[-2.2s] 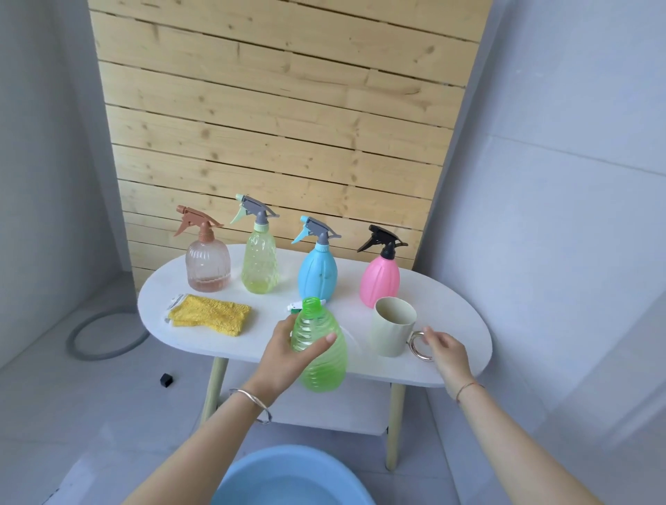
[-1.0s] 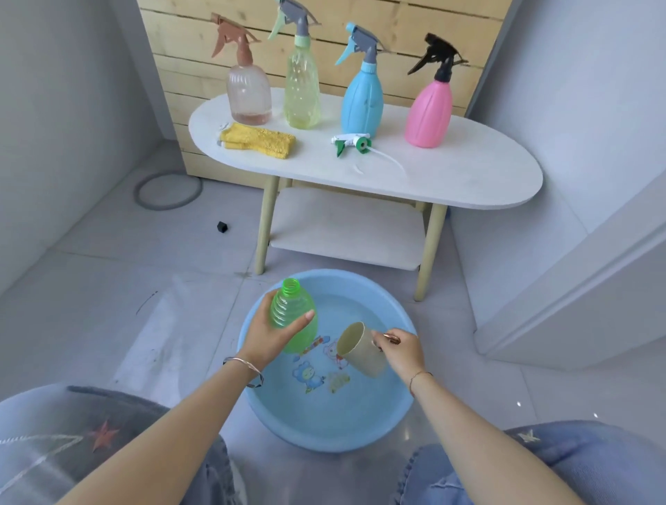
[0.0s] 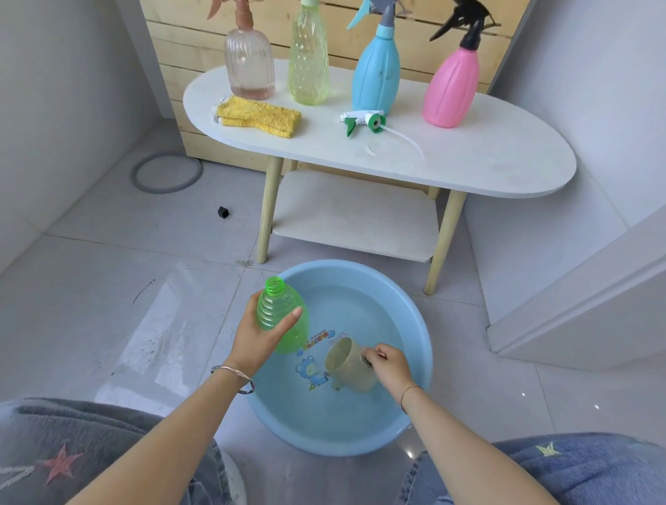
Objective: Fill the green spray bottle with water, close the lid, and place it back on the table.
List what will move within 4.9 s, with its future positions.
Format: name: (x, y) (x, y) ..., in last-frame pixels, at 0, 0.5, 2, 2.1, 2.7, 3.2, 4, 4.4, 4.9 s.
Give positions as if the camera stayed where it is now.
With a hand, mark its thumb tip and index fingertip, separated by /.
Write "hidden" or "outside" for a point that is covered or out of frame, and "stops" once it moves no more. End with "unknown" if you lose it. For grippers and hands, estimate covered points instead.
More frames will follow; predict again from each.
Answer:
green ribbed plastic bottle: (282, 315) (285, 294) (332, 335) (331, 335) (331, 337) (330, 338) (330, 341) (328, 341) (319, 334)
cream mug with metal ring handle: (350, 363) (366, 295) (394, 304) (395, 303) (393, 297) (386, 296) (374, 296) (368, 294) (371, 287)
left hand: (298, 311)/(281, 293) (311, 288)/(285, 270) (356, 351)/(335, 310) (355, 351)/(334, 310) (354, 350)/(334, 311) (354, 352)/(333, 313) (355, 355)/(333, 315) (352, 355)/(331, 316) (346, 344)/(324, 309)
right hand: (365, 354)/(376, 362) (395, 285)/(410, 298) (415, 278)/(442, 293) (412, 277)/(441, 292) (408, 272)/(436, 286) (400, 275)/(429, 286) (383, 283)/(408, 288) (375, 286)/(399, 287) (386, 265)/(414, 278)

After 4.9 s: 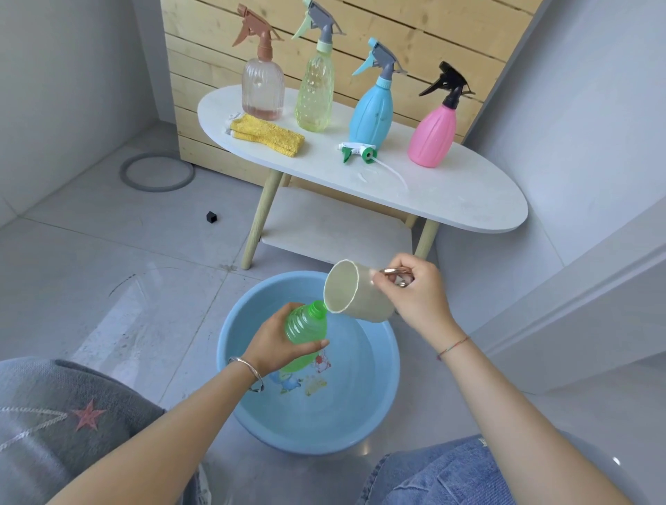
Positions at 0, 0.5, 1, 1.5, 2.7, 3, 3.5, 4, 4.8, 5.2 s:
green ribbed plastic bottle: (304, 332) (278, 305) (273, 304) (271, 304) (312, 325) (312, 325) (313, 328) stops
cream mug with metal ring handle: (357, 291) (346, 340) (337, 372) (327, 371) (367, 297) (367, 298) (369, 293) (372, 288) (365, 286) (358, 284)
left hand: (329, 342)/(310, 311) (304, 303)/(282, 284) (295, 302)/(276, 284) (292, 303)/(274, 286) (338, 336)/(318, 300) (339, 335)/(319, 304) (336, 339)/(319, 306) (335, 341)/(317, 309) stops
right hand: (372, 273)/(394, 286) (359, 324)/(365, 336) (349, 351)/(351, 359) (346, 355)/(356, 362) (397, 275)/(420, 285) (393, 276)/(414, 284) (390, 274)/(415, 280) (392, 266)/(415, 276) (380, 265)/(404, 272) (373, 265)/(395, 270)

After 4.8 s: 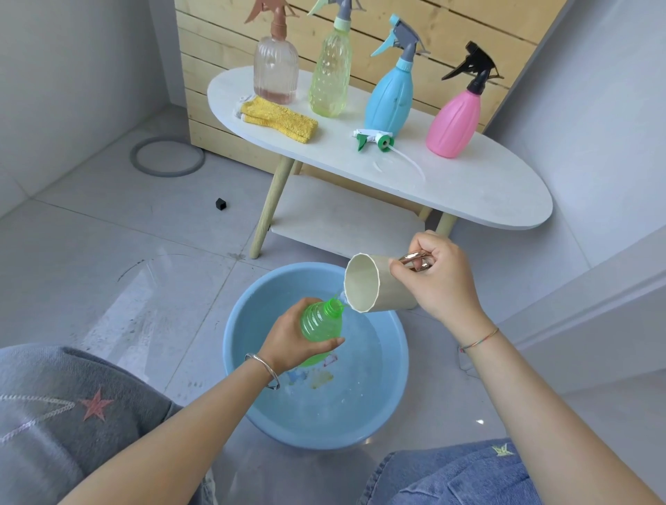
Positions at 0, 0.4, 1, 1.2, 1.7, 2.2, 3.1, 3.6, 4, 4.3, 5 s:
green ribbed plastic bottle: (319, 328) (319, 328) (317, 326) (316, 325) (308, 316) (294, 310) (286, 303) (289, 298) (321, 315) (328, 324) (326, 323)
cream mug with metal ring handle: (378, 283) (371, 281) (358, 277) (356, 274) (368, 275) (354, 355) (336, 348) (362, 279) (386, 280) (383, 283) (374, 280)
left hand: (345, 339)/(325, 307) (342, 338)/(323, 306) (342, 335)/(322, 303) (341, 335)/(320, 303) (334, 322)/(313, 295) (321, 311)/(300, 287) (310, 305)/(289, 281) (313, 298)/(293, 275) (348, 328)/(328, 294) (352, 337)/(334, 300) (350, 335)/(331, 300)
right hand: (395, 262)/(421, 270) (387, 261)/(411, 268) (365, 266)/(386, 268) (362, 268)/(380, 270) (389, 255)/(413, 264) (364, 339)/(378, 347) (354, 339)/(366, 344) (395, 266)/(414, 282) (417, 260)/(444, 275) (405, 262)/(435, 274) (391, 259)/(416, 269)

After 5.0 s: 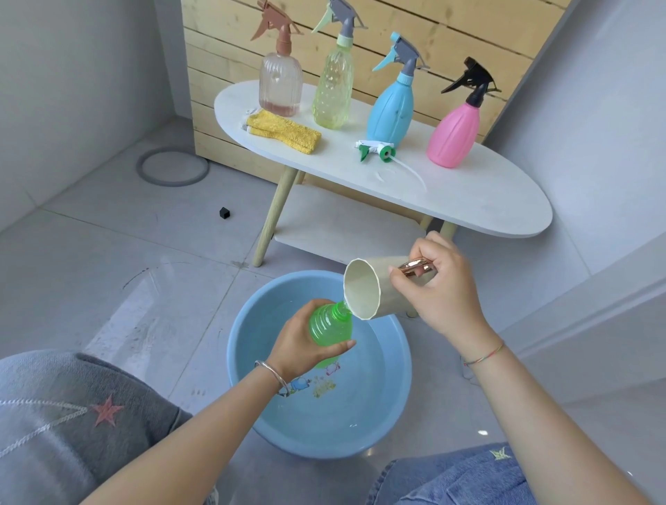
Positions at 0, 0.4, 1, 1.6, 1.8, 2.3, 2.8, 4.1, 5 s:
green ribbed plastic bottle: (330, 330) (329, 330) (328, 331) (316, 321) (306, 316) (295, 318) (293, 316) (327, 329) (327, 329)
cream mug with metal ring handle: (378, 287) (374, 285) (361, 281) (377, 291) (363, 339) (350, 383) (344, 384) (376, 288) (367, 282)
left hand: (353, 342)/(334, 308) (353, 341)/(334, 307) (352, 341)/(333, 308) (341, 327)/(319, 300) (334, 321)/(310, 293) (319, 321)/(298, 297) (314, 320)/(296, 297) (351, 341)/(333, 308) (351, 338)/(331, 305)
right hand: (394, 267)/(419, 277) (389, 267)/(411, 275) (370, 274)/(392, 276) (400, 276)/(417, 287) (378, 324)/(395, 330) (354, 369)/(368, 371) (353, 371)/(366, 373) (395, 267)/(423, 280) (382, 270)/(404, 278)

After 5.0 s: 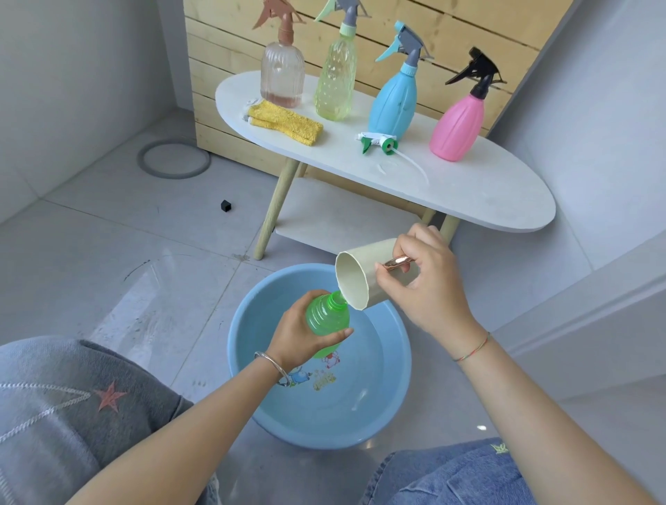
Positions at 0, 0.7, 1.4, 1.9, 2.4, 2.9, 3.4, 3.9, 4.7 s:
green ribbed plastic bottle: (327, 321) (326, 321) (327, 308) (381, 171) (439, 122) (437, 130) (391, 118) (370, 123) (393, 128)
cream mug with metal ring handle: (367, 274) (357, 271) (384, 257) (498, 164) (519, 155) (498, 163) (510, 120) stops
white and green spray head with tube: (380, 142) (380, 142) (380, 142) (380, 142) (380, 142) (380, 142) (380, 142) (391, 138) outside
left hand: (351, 330)/(332, 298) (351, 329)/(330, 297) (353, 314)/(331, 284) (401, 185)/(384, 153) (464, 124)/(434, 116) (461, 132)/(432, 123) (406, 128)/(395, 104) (392, 128)/(371, 112) (414, 138)/(394, 119)
right hand: (382, 262)/(405, 270) (366, 267)/(387, 274) (421, 237)/(444, 255) (536, 172)/(549, 188) (541, 169)/(546, 178) (520, 177)/(519, 192) (451, 108)/(462, 104) (382, 135)/(387, 148) outside

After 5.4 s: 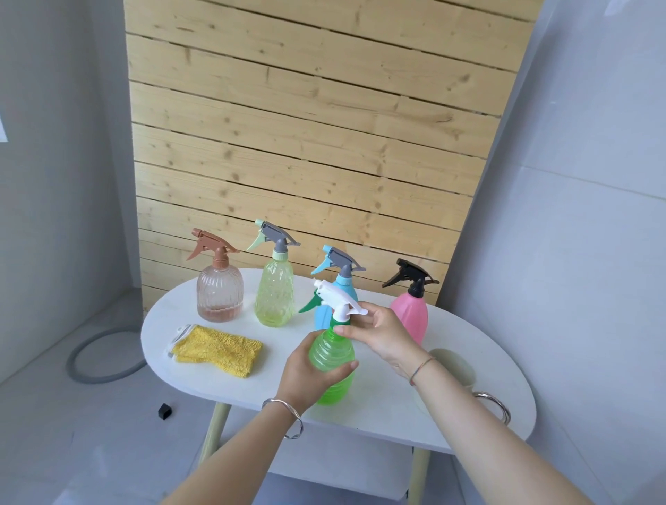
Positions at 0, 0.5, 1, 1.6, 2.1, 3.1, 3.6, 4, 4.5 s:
white and green spray head with tube: (336, 301) (334, 306) (338, 306) (347, 303) (355, 313) (351, 316) (340, 317) (340, 317) (335, 316)
left hand: (357, 365)/(335, 339) (358, 365)/(334, 338) (312, 294)/(311, 290) (350, 304)/(358, 300) (343, 300)/(348, 301) (337, 374)/(334, 330) stops
right hand: (334, 330)/(335, 313) (333, 336)/(330, 312) (333, 338)/(332, 318) (362, 309)/(363, 286) (383, 303)/(370, 308) (329, 334)/(332, 326) (326, 337)/(331, 329) (320, 334)/(335, 316) (327, 329)/(342, 325)

